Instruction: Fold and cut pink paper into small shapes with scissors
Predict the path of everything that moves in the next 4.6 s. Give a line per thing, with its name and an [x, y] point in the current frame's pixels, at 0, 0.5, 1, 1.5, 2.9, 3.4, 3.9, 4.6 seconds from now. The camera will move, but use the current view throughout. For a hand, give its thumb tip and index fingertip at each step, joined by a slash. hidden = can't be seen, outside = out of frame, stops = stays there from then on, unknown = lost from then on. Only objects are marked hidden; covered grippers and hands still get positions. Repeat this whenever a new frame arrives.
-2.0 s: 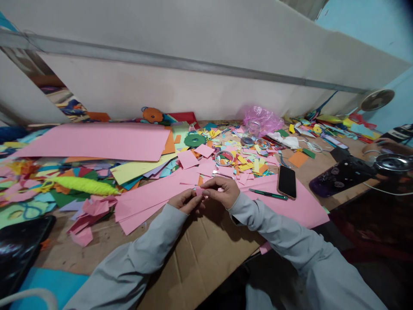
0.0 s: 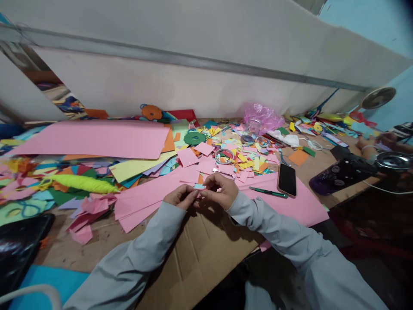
small folded pink paper: [199, 193] [199, 192] [199, 192] [199, 190] [191, 186] [192, 186] [195, 188] [196, 189]
small metal scissors: [223, 172] [223, 172] [223, 172] [223, 172] [220, 171] [221, 167] [206, 183] [205, 185]
left hand: [201, 190]/[198, 194] [201, 190]/[198, 195] [199, 189]/[190, 200] [195, 184]/[196, 192] [194, 187]/[194, 183] [195, 189]/[195, 187] [196, 189]/[200, 186] [196, 191]/[199, 188]
right hand: [201, 194]/[204, 188] [200, 192]/[207, 194] [202, 189]/[204, 190] [205, 189]/[204, 189] [222, 175]/[219, 171] [227, 173]/[225, 171] [212, 186]/[209, 184] [211, 188]/[209, 188]

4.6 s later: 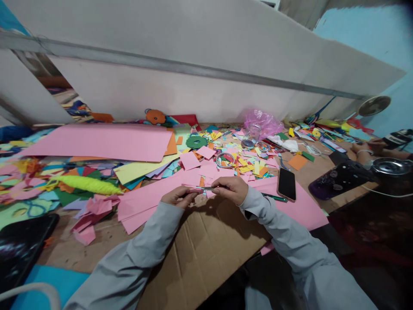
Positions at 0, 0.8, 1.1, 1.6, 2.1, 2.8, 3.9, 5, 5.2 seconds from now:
left hand: [198, 193]/[200, 190] [198, 193]/[200, 191] [199, 194]/[201, 192] [199, 194]/[201, 193] [200, 196]/[202, 194] [201, 198]/[204, 197] [203, 200]/[206, 200] [203, 196]/[201, 203] [201, 196]/[201, 202]

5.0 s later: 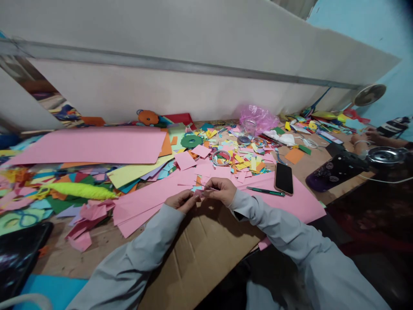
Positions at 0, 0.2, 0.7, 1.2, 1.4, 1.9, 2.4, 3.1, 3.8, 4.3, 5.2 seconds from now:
small metal scissors: [206, 190] [205, 190] [205, 186] [207, 186] [207, 184] [208, 189] [207, 183] [211, 186] [210, 188] [211, 190] [223, 168]
left hand: [199, 196]/[198, 202] [197, 196]/[198, 202] [196, 189]/[197, 200] [199, 192]/[197, 199] [199, 194]/[197, 200] [197, 193]/[195, 202] [198, 196]/[198, 203] [198, 195]/[198, 200] [201, 199]/[204, 200] [202, 199]/[206, 201] [123, 186]/[124, 191]
right hand: [202, 195]/[205, 194] [202, 195]/[206, 194] [199, 195]/[205, 192] [200, 194]/[204, 195] [201, 192]/[207, 194] [200, 195]/[205, 195] [202, 194]/[205, 191] [205, 194]/[201, 189] [203, 196]/[208, 195] [204, 197]/[210, 197] [221, 170]/[221, 164]

